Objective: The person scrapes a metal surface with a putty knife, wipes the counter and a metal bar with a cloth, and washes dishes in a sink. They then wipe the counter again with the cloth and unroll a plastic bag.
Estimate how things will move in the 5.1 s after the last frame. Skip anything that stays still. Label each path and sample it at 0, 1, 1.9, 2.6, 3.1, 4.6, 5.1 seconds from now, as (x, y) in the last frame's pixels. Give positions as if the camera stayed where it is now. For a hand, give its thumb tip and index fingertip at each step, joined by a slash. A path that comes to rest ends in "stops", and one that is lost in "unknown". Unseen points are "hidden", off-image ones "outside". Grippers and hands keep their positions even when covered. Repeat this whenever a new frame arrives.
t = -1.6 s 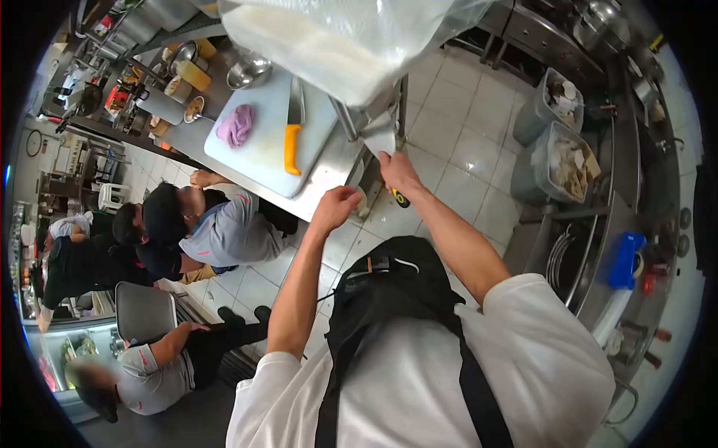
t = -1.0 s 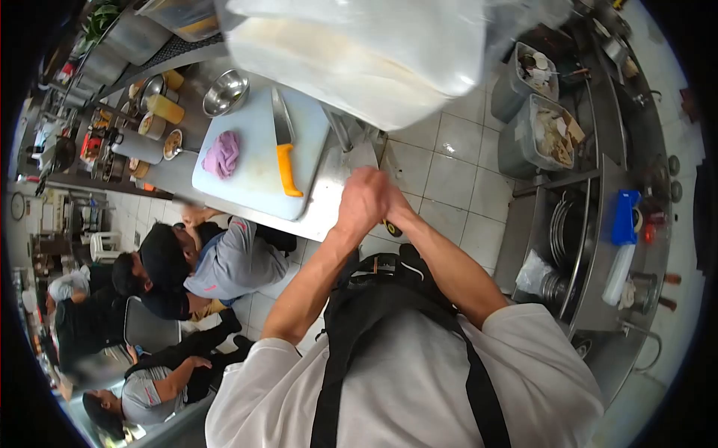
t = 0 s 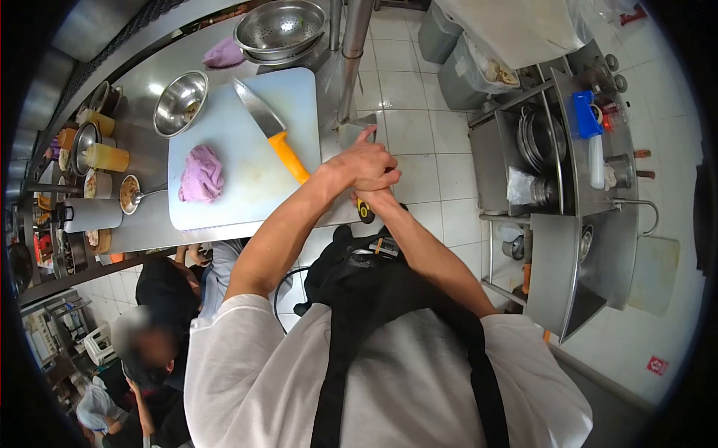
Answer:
putty knife with black and yellow handle: (359, 155) (351, 153) (336, 134) (338, 140) (325, 126) (413, 100) (424, 77)
left hand: (393, 178)/(381, 175) (349, 152)/(360, 162) (333, 129)/(340, 149) (337, 138)/(335, 150) (322, 125)/(320, 136) (326, 141)/(305, 120) (361, 143)/(346, 129)
right hand: (345, 159)/(349, 150) (367, 164)/(358, 147) (356, 157)/(349, 137) (348, 164)/(345, 139) (325, 163)/(332, 135) (418, 123)/(414, 117) (429, 93)/(432, 66)

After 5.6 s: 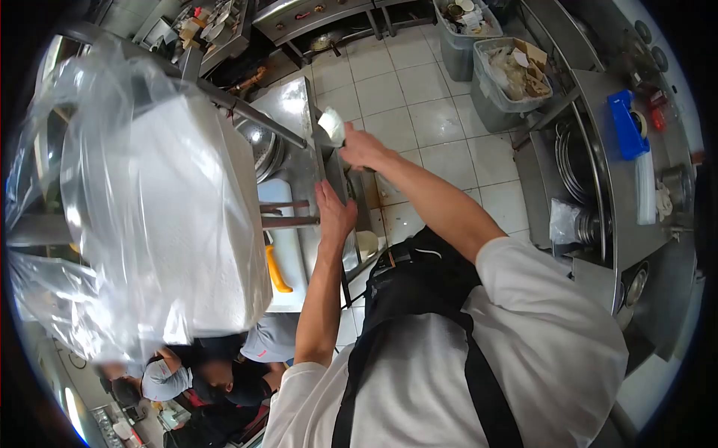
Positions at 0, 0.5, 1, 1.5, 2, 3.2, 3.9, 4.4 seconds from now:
putty knife with black and yellow handle: (340, 138) (335, 141) (335, 105) (321, 101) (318, 100) (320, 104) (328, 147) (334, 149)
left hand: (347, 199)/(324, 178) (303, 166)/(282, 160) (331, 144)/(303, 141) (312, 156)/(291, 157) (302, 152)/(284, 148) (331, 172)/(307, 166) (325, 152)/(335, 145) (326, 152)/(331, 152)
right hand: (343, 152)/(349, 134) (336, 149)/(348, 133) (344, 112)/(338, 92) (327, 108)/(317, 87) (325, 104)/(314, 90) (331, 114)/(321, 89) (341, 154)/(333, 126) (335, 159)/(340, 127)

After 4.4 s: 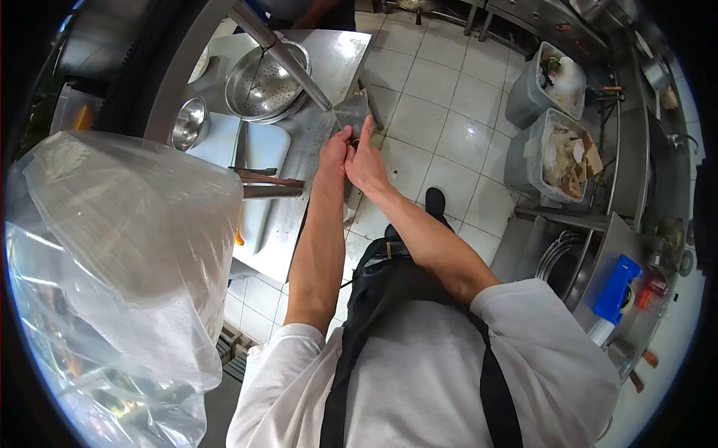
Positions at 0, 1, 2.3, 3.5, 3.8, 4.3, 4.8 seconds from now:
putty knife with black and yellow handle: (355, 133) (337, 144) (362, 142) (366, 114) (389, 82) (379, 84) (378, 93)
left hand: (346, 128)/(351, 132) (327, 143)/(335, 149) (347, 147)/(343, 144) (318, 155)/(303, 142) (316, 174)/(305, 161) (337, 167)/(326, 156) (369, 122)/(361, 115)
right hand: (349, 150)/(374, 119) (329, 150)/(344, 140) (354, 146)/(369, 140) (368, 128)/(376, 117) (386, 94)/(395, 88) (387, 101)/(384, 92) (388, 103)/(392, 94)

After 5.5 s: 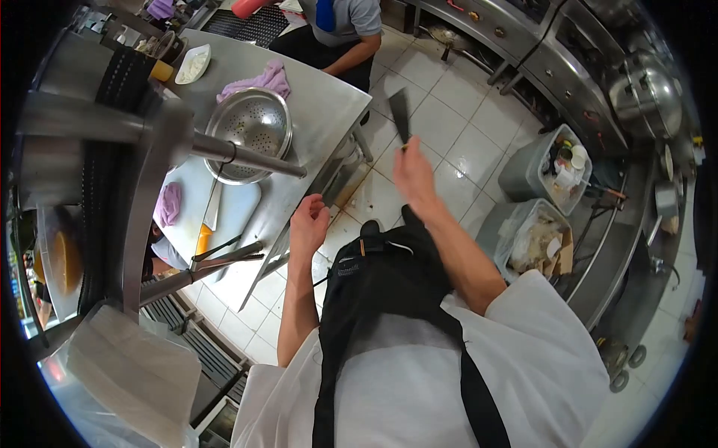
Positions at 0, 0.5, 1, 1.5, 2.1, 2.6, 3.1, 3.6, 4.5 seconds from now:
putty knife with black and yellow handle: (405, 133) (416, 106) (410, 118) (400, 107) (345, 177) (385, 129) (259, 309) (262, 319) (265, 305)
left hand: (325, 210)/(320, 199) (332, 211)/(323, 203) (361, 217)/(355, 212) (330, 226)/(321, 216) (282, 165)/(273, 167) (314, 346)/(310, 342) (356, 399)/(354, 396) (365, 401)/(363, 398) (347, 402)/(346, 398)
right hand: (388, 160)/(399, 154) (411, 120)/(417, 116) (417, 125)/(420, 122) (406, 113)/(409, 113) (354, 180)/(357, 179) (390, 133)/(400, 130) (261, 314)/(269, 307) (265, 322)/(260, 311) (270, 316)/(275, 303)

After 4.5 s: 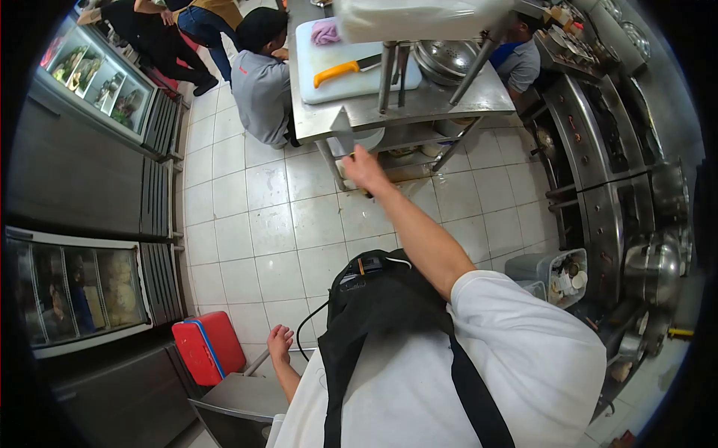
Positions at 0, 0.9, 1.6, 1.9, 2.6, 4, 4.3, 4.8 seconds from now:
putty knife with black and yellow handle: (349, 148) (422, 110) (417, 121) (421, 124) (429, 110) (420, 106) (425, 109) (424, 112)
left hand: (283, 327)/(281, 324) (302, 284)/(294, 279) (320, 254)/(312, 249) (320, 260)/(312, 256) (315, 277)/(307, 272) (333, 280)/(324, 276) (335, 284)/(325, 280) (338, 284)/(328, 280)
right hand: (345, 158)/(354, 156) (416, 113)/(419, 123) (408, 120)/(412, 133) (412, 126)/(418, 138) (428, 118)/(435, 124) (422, 115)/(430, 118) (427, 126)/(438, 124) (423, 119)/(434, 126)

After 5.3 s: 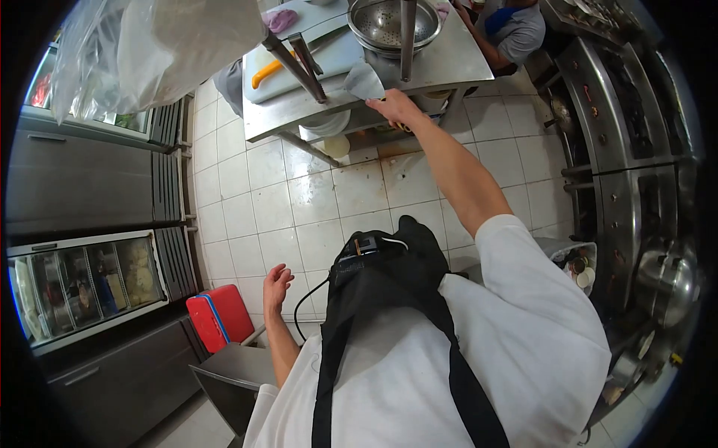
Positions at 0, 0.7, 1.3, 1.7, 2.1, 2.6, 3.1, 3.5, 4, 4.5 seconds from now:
putty knife with black and yellow handle: (375, 94) (357, 85) (361, 92) (349, 113) (327, 133) (318, 136) (314, 116) (280, 120) (240, 156) (260, 143)
left hand: (288, 270)/(285, 265) (293, 281)/(289, 276) (288, 278)/(284, 273) (269, 249)/(268, 242) (234, 226)/(237, 220) (233, 232)/(236, 227) (230, 245)/(233, 240) (226, 260)/(229, 255) (219, 256)/(222, 251) (225, 252)/(227, 247)
right hand: (367, 104)/(380, 112) (357, 97)/(376, 98) (361, 102)/(380, 108) (341, 122)/(353, 135) (320, 138)/(333, 151) (306, 133)/(309, 149) (308, 125)/(323, 130) (272, 130)/(288, 137) (237, 162)/(252, 172) (247, 147)/(256, 157)

